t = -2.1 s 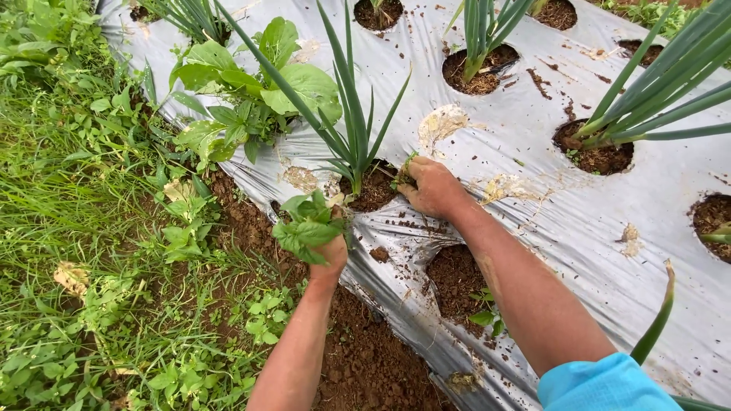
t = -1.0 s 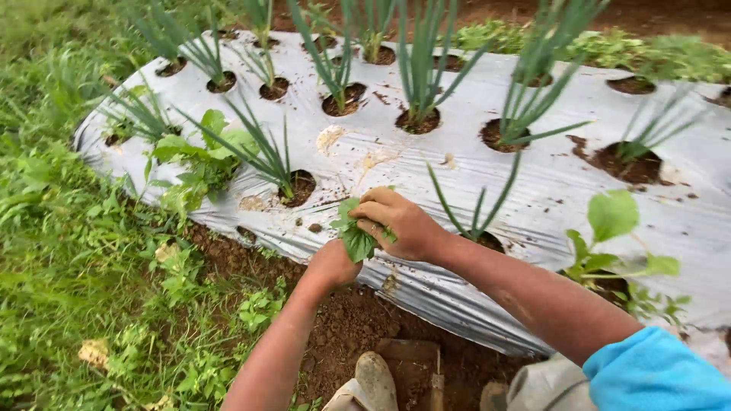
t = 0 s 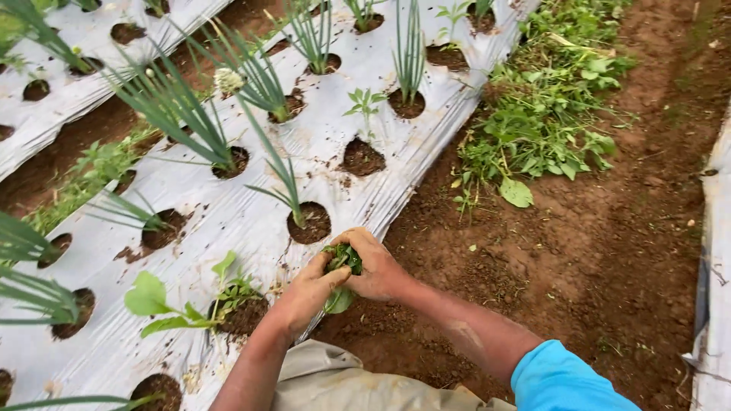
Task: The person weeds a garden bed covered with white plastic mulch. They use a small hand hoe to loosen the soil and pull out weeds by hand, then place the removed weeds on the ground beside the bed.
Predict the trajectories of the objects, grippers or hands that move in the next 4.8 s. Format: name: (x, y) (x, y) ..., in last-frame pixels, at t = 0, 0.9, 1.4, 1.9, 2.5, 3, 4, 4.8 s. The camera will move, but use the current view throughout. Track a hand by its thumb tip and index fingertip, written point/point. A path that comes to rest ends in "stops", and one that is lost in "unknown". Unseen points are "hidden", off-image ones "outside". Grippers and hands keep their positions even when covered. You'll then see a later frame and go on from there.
bunch of broad-leaved weeds: (342, 263) (520, 156) hidden hidden hidden hidden hidden hidden
right hand: (333, 273)/(331, 243) (511, 161)/(547, 162) (390, 271)/(402, 271) (294, 309)/(284, 305) outside outside outside outside

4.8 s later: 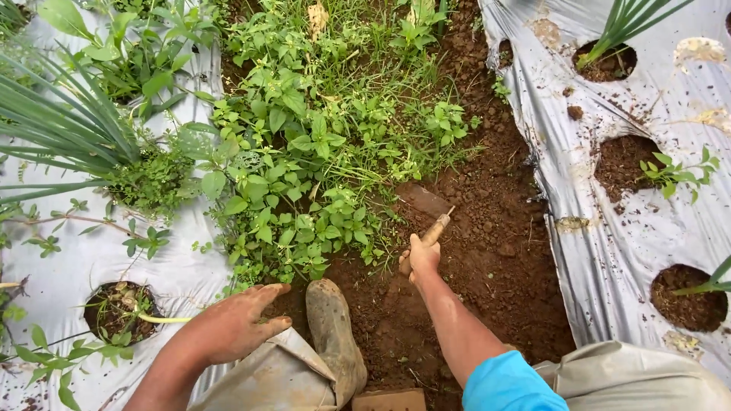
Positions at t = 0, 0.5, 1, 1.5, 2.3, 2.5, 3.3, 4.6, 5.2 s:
small hand hoe with wooden handle: (439, 225) (434, 232) (439, 250) (427, 263) (412, 275) (429, 273) (408, 232) (397, 252) (418, 245)
bunch of small weed sprigs: (355, 228) (355, 228) (355, 228) (355, 228) (355, 228) (355, 228) (355, 228) (367, 272) (381, 267)
left hand: (292, 322)/(289, 284) (325, 310)/(325, 272) (319, 314)/(319, 274) (319, 315)/(310, 280) (320, 318)/(312, 282) (316, 319)/(311, 282) (310, 300)/(298, 271) (295, 298)/(286, 271) (301, 294)/(294, 267)
right hand: (415, 238)/(422, 243) (414, 256)/(422, 255) (421, 275)/(428, 272) (409, 296)/(417, 295) (399, 308)/(407, 305) (423, 315)/(429, 310) (390, 260)/(400, 260) (398, 292)/(403, 285) (415, 283)/(420, 277)

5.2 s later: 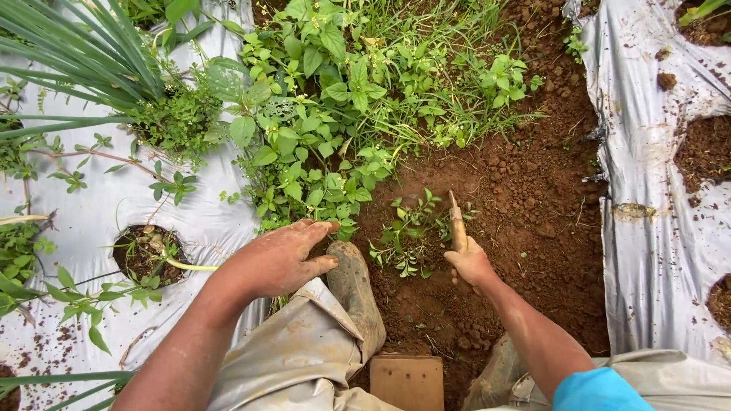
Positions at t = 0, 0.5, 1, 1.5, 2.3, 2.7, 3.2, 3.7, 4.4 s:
small hand hoe with wooden handle: (455, 215) (458, 201) (503, 217) (544, 188) (548, 196) stops
bunch of small weed sprigs: (411, 232) (411, 232) (452, 230) (446, 232) (412, 243) (431, 270) (432, 287) (453, 196) (467, 222)
right hand: (446, 253)/(451, 247) (442, 242)/(449, 237) (504, 261)/(507, 254) (514, 225)/(523, 219) (394, 242)/(410, 210) (425, 268)/(430, 251) (426, 288)/(426, 263) (444, 203)/(459, 190) (472, 234)/(473, 215)

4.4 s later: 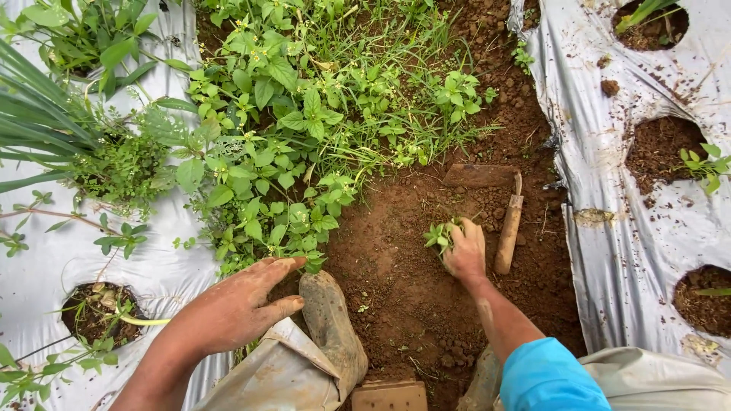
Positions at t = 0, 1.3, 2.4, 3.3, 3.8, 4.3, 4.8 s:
bunch of small weed sprigs: (441, 236) (463, 224) (461, 273) (433, 226) (455, 187) (423, 225) (464, 263)
left hand: (301, 302)/(304, 259) (286, 315)/(292, 268) (300, 315)/(305, 266) (291, 323)/(296, 269) (293, 305)/(297, 259) (295, 307)/(297, 261) (308, 326)/(317, 273)
right hand: (448, 247)/(446, 228) (463, 245)/(476, 229) (486, 270)/(473, 269) (451, 246)/(449, 220) (446, 200)/(459, 200) (440, 220)/(436, 217) (491, 264)/(476, 260)

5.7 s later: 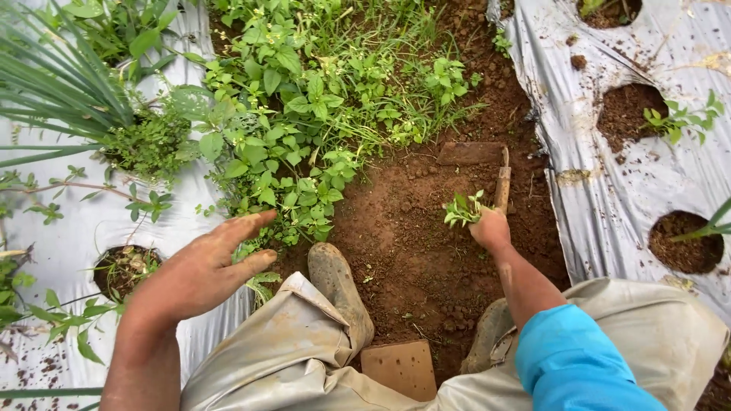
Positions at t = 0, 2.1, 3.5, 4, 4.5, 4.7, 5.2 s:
small hand hoe with wooden handle: (504, 175) (504, 175) (484, 184) (420, 192) (420, 192) (419, 189) (418, 200)
left hand: (271, 255)/(275, 211) (462, 256)/(472, 227) unknown
right hand: (475, 229)/(478, 212) outside (448, 220)/(460, 222) (399, 232)/(412, 232) (425, 228)/(415, 238) (427, 216)/(423, 234) (404, 231)/(411, 238)

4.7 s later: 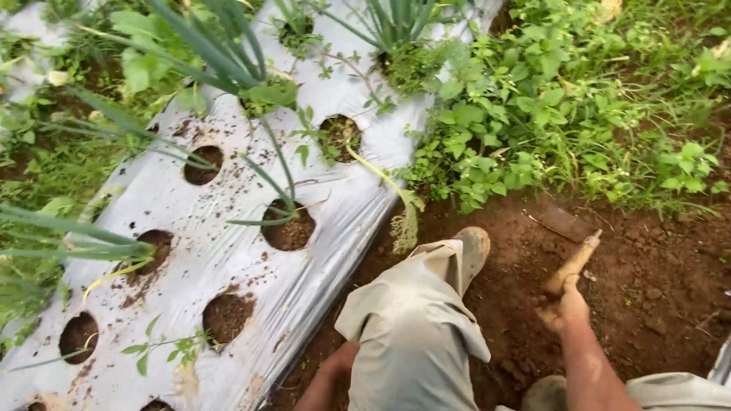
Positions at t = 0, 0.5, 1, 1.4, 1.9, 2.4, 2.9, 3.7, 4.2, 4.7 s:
small hand hoe with wooden handle: (586, 245) (571, 254) (547, 261) (552, 230) (551, 203) (541, 185) (546, 196) (538, 200) (541, 211) (526, 214)
left hand: (347, 344)/(346, 336) (329, 242)/(329, 239) (386, 210)/(377, 193) (391, 212)/(385, 187) (393, 222)/(386, 193) (399, 214)/(392, 185) stops
right hand: (578, 271)/(558, 284) (543, 267)/(540, 280) (509, 277)/(518, 286) (519, 237)/(527, 246) (514, 214)/(522, 220) (500, 200)/(516, 212) (513, 218)/(523, 224) (504, 218)/(513, 224) (505, 226)/(513, 233) (495, 239)/(503, 242)

